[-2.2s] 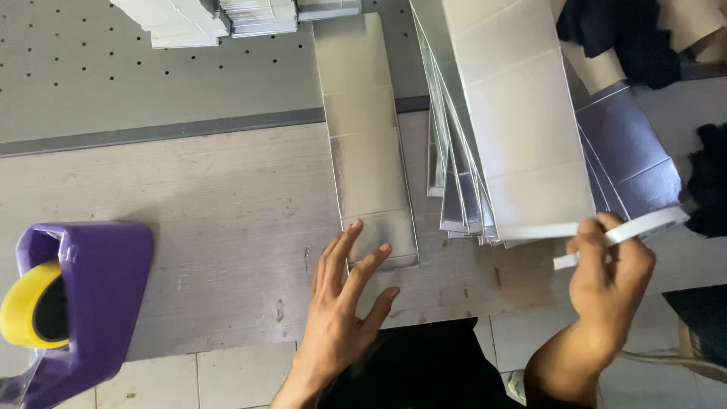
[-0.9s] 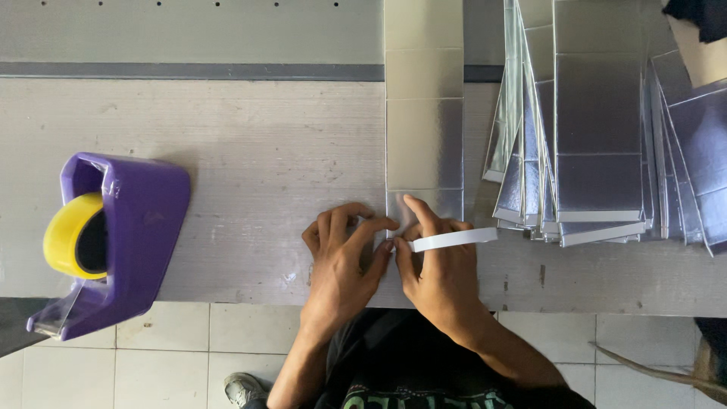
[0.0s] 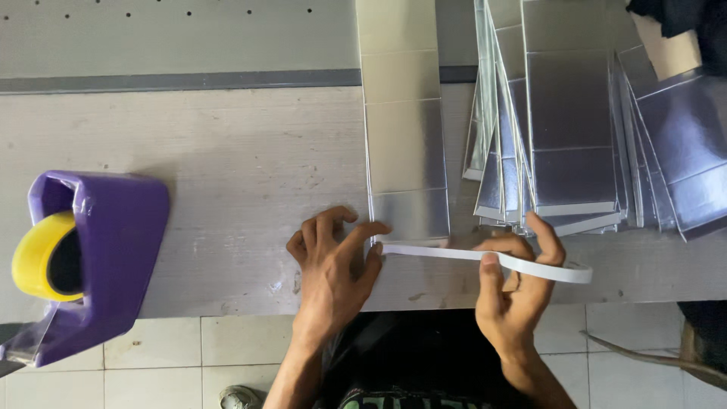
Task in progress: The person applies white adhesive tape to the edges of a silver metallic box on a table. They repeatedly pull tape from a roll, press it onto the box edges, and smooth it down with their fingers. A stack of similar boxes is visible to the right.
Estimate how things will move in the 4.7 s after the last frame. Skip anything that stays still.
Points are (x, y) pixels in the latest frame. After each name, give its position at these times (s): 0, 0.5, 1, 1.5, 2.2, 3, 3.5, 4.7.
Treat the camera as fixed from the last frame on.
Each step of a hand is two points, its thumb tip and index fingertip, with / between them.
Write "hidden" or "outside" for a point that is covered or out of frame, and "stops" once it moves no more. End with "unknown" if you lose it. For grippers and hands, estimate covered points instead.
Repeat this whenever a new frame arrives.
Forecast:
white tape roll: (545, 269) (538, 270) (532, 265) (530, 260) (529, 292) (538, 272) (706, 240) (449, 250)
flat silver box blank: (403, 111) (403, 111) (403, 111) (403, 109) (406, 112) (446, 135) (554, 104) (565, 115)
left hand: (377, 250)/(388, 233) (378, 250)/(391, 231) (389, 249)/(390, 228) (377, 243)/(389, 222) (441, 237)/(451, 187) (493, 306)/(509, 284) (417, 273)/(417, 237) (358, 265)/(384, 235)
right hand: (489, 255)/(525, 219) (450, 241)/(496, 218) (449, 237)/(485, 216) (466, 245)/(483, 219) (476, 282)/(482, 274) (496, 291)/(484, 291) (642, 224)/(624, 238) (390, 247)/(416, 206)

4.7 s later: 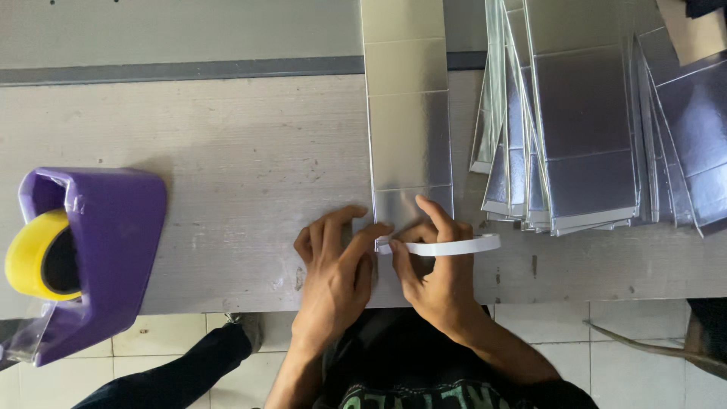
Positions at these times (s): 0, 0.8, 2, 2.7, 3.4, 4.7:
white tape roll: (457, 247) (456, 252) (441, 257) (569, 278) (552, 271) (553, 262)
left hand: (361, 261)/(388, 231) (370, 244)/(386, 229) (376, 252)/(383, 231) (387, 249)/(391, 231) (388, 248)/(390, 230) (449, 241)/(458, 182)
right hand: (394, 243)/(422, 201) (395, 242)/(428, 202) (386, 247)/(387, 217) (460, 245)/(546, 225) (447, 236)/(512, 217) (485, 245)/(509, 219)

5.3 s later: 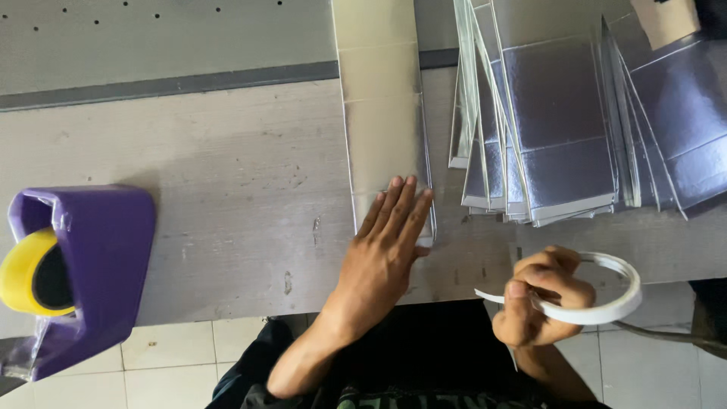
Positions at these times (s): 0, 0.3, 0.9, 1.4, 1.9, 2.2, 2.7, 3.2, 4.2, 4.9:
white tape roll: (591, 289) (510, 257) (660, 241) (646, 263) (439, 238) (442, 236) (443, 236) (443, 235) (511, 259) (509, 256)
flat silver box blank: (383, 108) (382, 116) (530, 94) (556, 90) stops
left hand: (423, 249)/(431, 199) (432, 268)/(436, 235) (407, 276)/(393, 236) (388, 252)/(373, 212) (347, 254)/(365, 220) (343, 252)/(367, 231) (352, 246)/(367, 232) (365, 247)/(368, 230) (368, 248)/(369, 231) (396, 239)/(373, 228)
right hand: (518, 286)/(534, 283) (463, 283)/(449, 271) (583, 245)/(589, 240) (557, 240)/(591, 207) (378, 241)/(383, 208) (382, 240)/(385, 207) (386, 239)/(387, 204) (388, 240)/(390, 199) (427, 233)/(465, 203) (428, 231)/(462, 203)

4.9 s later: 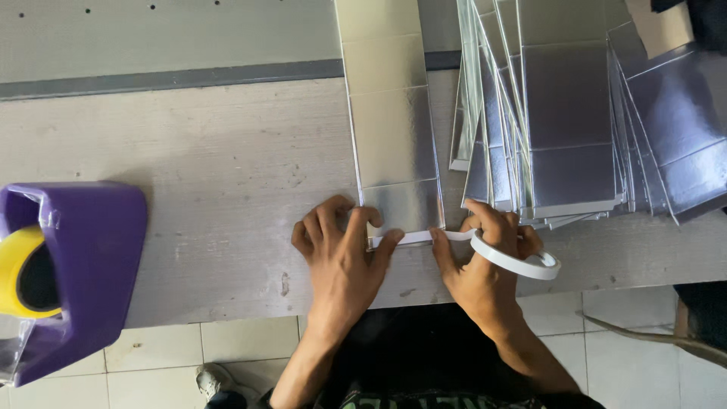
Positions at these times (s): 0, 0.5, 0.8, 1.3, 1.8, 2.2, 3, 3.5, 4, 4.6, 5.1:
white tape roll: (515, 256) (508, 252) (510, 249) (549, 312) (522, 267) (532, 253) (646, 273) (491, 235) (484, 231) (483, 254) (420, 229)
flat silver box blank: (389, 102) (385, 102) (386, 96) (390, 104) (392, 110) (404, 125) (574, 80) stops
left hand: (400, 237)/(377, 226) (407, 233)/(419, 192) (422, 231)/(428, 180) (437, 250)/(433, 192) (441, 261)/(443, 226) (463, 294)/(459, 267) (391, 247)/(390, 213) (382, 251)/(368, 216) (373, 248)/(365, 237) (345, 254)/(353, 228) (333, 250)/(349, 229)
right hand: (433, 230)/(468, 202) (453, 239)/(458, 207) (456, 239)/(459, 208) (473, 315)/(481, 321) (480, 294)/(448, 275) (481, 265)/(474, 271) (562, 252)/(568, 233) (419, 246)/(441, 210) (416, 242)/(431, 209) (418, 255)/(435, 205) (360, 238)/(365, 192)

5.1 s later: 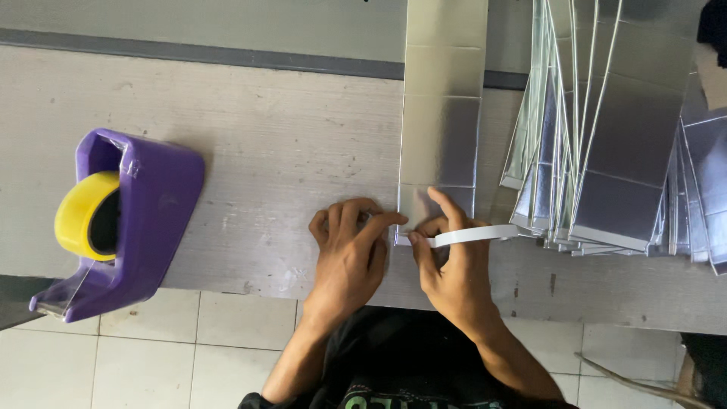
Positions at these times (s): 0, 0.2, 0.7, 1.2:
left hand: (380, 243)/(401, 225) (381, 242)/(401, 225) (399, 238)/(401, 224) (398, 240)/(409, 226)

